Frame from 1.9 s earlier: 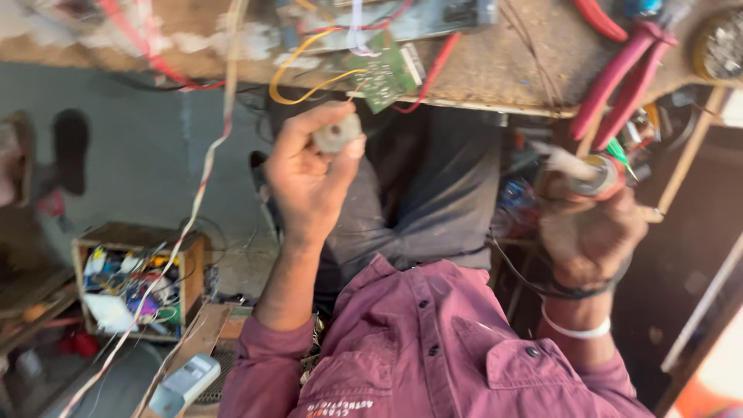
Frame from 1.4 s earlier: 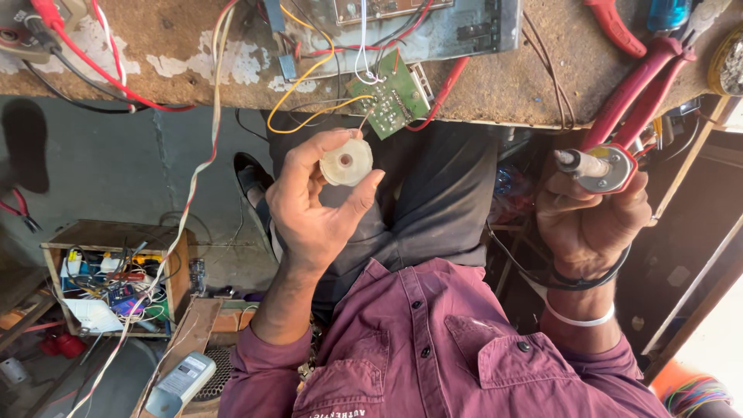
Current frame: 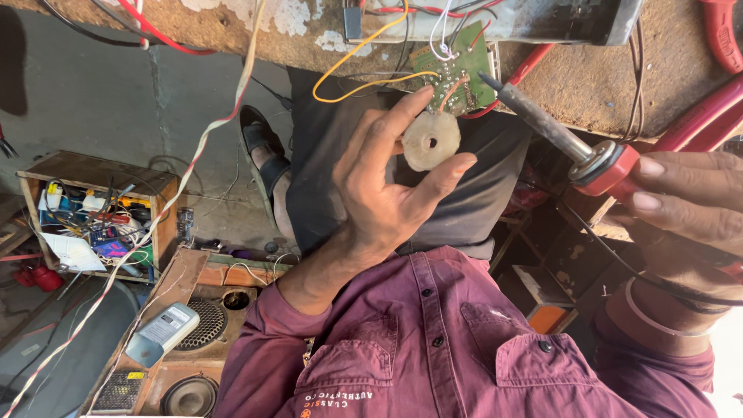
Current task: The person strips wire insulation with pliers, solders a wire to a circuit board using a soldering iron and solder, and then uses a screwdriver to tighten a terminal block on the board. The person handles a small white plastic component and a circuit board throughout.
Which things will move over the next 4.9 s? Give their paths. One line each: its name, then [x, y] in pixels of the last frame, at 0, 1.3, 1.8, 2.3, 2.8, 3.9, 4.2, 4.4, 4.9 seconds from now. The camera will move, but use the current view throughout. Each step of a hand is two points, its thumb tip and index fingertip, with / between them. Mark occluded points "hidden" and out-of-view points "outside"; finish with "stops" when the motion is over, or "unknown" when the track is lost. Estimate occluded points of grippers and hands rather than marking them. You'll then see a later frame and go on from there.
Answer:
red-handled soldering iron: [604, 170] [595, 156] [582, 157] [638, 131] [682, 150] [602, 172] [593, 173] [589, 172] [582, 165]
white plastic spool of copper wick: [432, 142] [432, 137] [428, 134] [386, 128] hidden [424, 133] stops
left hand: [470, 157]/[422, 90] [475, 149]/[422, 92] [469, 150]/[416, 91] [370, 177]/[353, 134] [229, 266]/[213, 255] [463, 155]/[417, 98] stops
right hand: [626, 194]/[643, 179] [595, 190]/[620, 182] [593, 193]/[607, 191] [646, 161]/[670, 142] [674, 193]/[704, 176] [617, 196]/[641, 192] [610, 192]/[632, 190] [605, 192]/[625, 189] [590, 191]/[617, 189]

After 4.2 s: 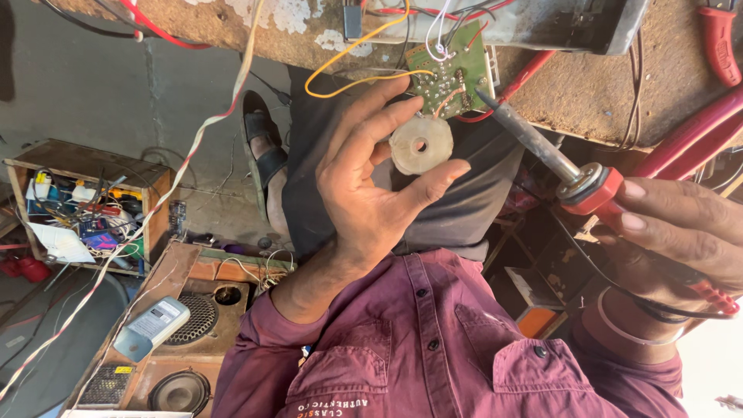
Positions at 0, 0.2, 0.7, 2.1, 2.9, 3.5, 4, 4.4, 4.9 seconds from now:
red-handled soldering iron: [590, 189] [586, 187] [579, 181] [580, 179] [577, 177] [660, 182] [642, 196] [624, 189] [591, 188]
white plastic spool of copper wick: [420, 145] [421, 143] [417, 141] [420, 145] [425, 144] [194, 279] [271, 192] [421, 160] [424, 160]
left hand: [460, 167]/[415, 106] [461, 165]/[416, 108] [459, 163]/[412, 107] [459, 165]/[413, 111] [465, 160]/[420, 105] [209, 254]/[197, 257] [299, 209]/[277, 176] [463, 173]/[414, 122] [465, 174]/[415, 119]
right hand: [605, 209]/[628, 209] [601, 208]/[621, 207] [586, 207]/[614, 208] [604, 201]/[622, 194] [599, 214]/[614, 204] [671, 236]/[705, 218] [643, 232]/[687, 222] [627, 229]/[672, 220] [606, 222]/[632, 210]

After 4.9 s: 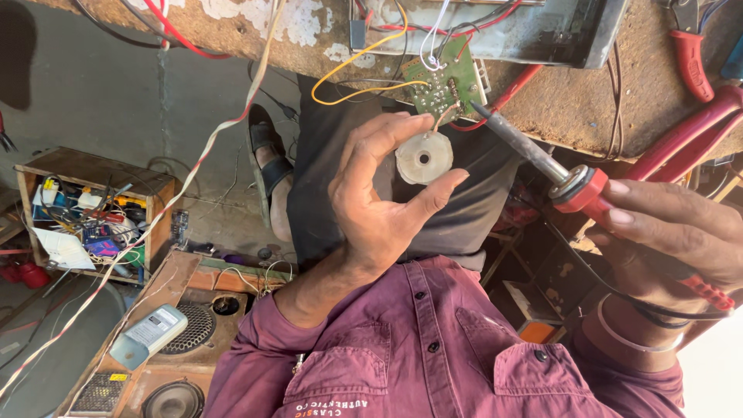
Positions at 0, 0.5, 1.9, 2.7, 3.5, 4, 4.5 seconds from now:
red-handled soldering iron: [579, 189] [567, 184] [553, 191] [660, 195] [667, 232] [600, 213] [558, 199]
white plastic spool of copper wick: [424, 158] [424, 152] [424, 152] [324, 225] [266, 184] [416, 149] [419, 148]
left hand: [462, 172]/[416, 119] [459, 169]/[409, 116] [456, 170]/[403, 113] [297, 204]/[288, 201] [288, 198]/[268, 166] [447, 161]/[414, 114] [453, 163]/[419, 114]
right hand: [594, 221]/[617, 208] [568, 216]/[593, 208] [569, 229]/[572, 214] [657, 232]/[699, 217] [663, 273]/[696, 252] [598, 255]/[631, 239] [562, 232]/[586, 223]

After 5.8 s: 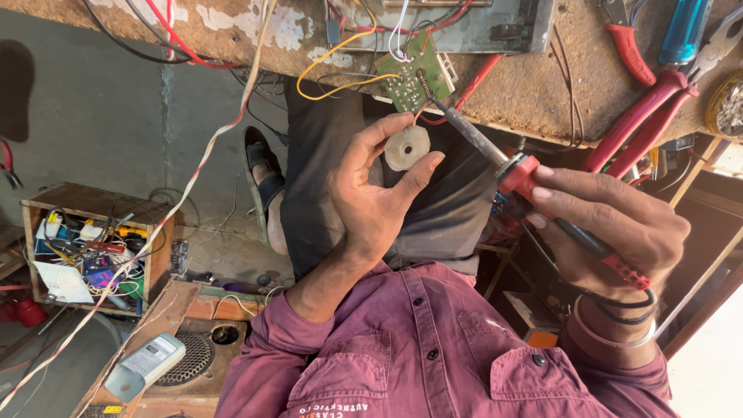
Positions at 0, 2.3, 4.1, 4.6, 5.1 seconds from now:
red-handled soldering iron: [519, 174] outside stops
white plastic spool of copper wick: [407, 149] [406, 157] [407, 135] [389, 122] [404, 153]
left hand: [436, 157]/[403, 118] [420, 166]/[414, 141] [419, 140]/[412, 118] [402, 136]/[400, 112] [416, 161]/[413, 135]
right hand: [528, 205]/[536, 190] outside unknown

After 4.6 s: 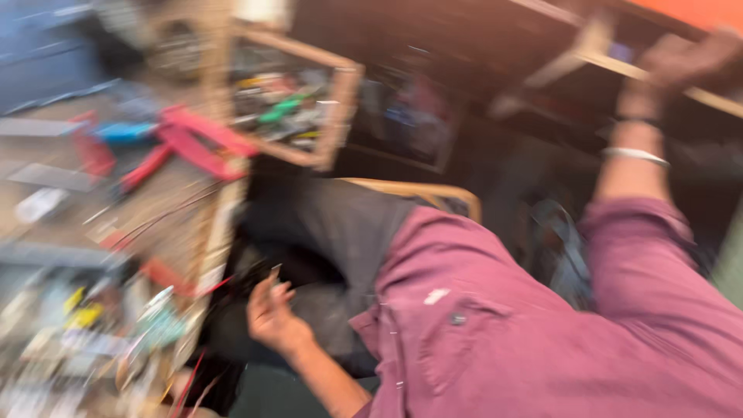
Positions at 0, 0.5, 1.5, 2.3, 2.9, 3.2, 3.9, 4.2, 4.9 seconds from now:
white plastic spool of copper wick: [267, 293] [307, 264] [321, 260] [334, 256] [259, 357] [236, 355] [180, 350] stops
small green circuit board: [157, 319] [157, 319] [157, 319] [157, 319] [157, 319] [157, 319] [152, 346] [165, 368] [165, 358]
left hand: [280, 283]/[267, 278] [304, 271]/[290, 264] [316, 274]/[301, 269] [319, 277]/[303, 272] [227, 389]/[199, 408] [152, 402]/outside [179, 348]/[150, 347] [169, 381]/[150, 368] [160, 378]/[158, 364]
right hand: [656, 41]/[668, 45] [470, 168]/[468, 166] [235, 227]/[217, 220] [305, 239]/[243, 221] [307, 294]/[271, 279] [292, 296]/[258, 285] [255, 212]/[226, 203] [175, 177]/[155, 177] [281, 142]/[263, 137]

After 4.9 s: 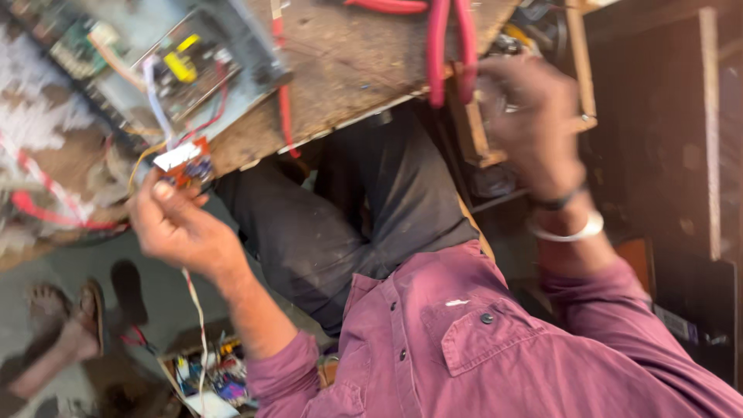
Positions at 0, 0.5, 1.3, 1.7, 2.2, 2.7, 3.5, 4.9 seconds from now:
small green circuit board: [186, 166] [190, 180] [277, 172] [269, 143] [252, 147] stops
small green screwdriver: [506, 86] [501, 75] [313, 131] [299, 130] [288, 115] stops
left hand: [159, 179]/[159, 161] [154, 223]/[145, 197] [259, 212]/[238, 199] [229, 162]/[226, 156] [213, 161]/[220, 154] [215, 163]/[221, 155] [220, 161]/[222, 153] [218, 154]/[219, 148]
right hand: [478, 96]/[476, 77] [476, 110]/[486, 89] [303, 140]/[299, 135] [284, 133]/[289, 128] [266, 125]/[275, 115] [266, 129]/[274, 116] [266, 128]/[271, 115] [276, 128]/[296, 131]

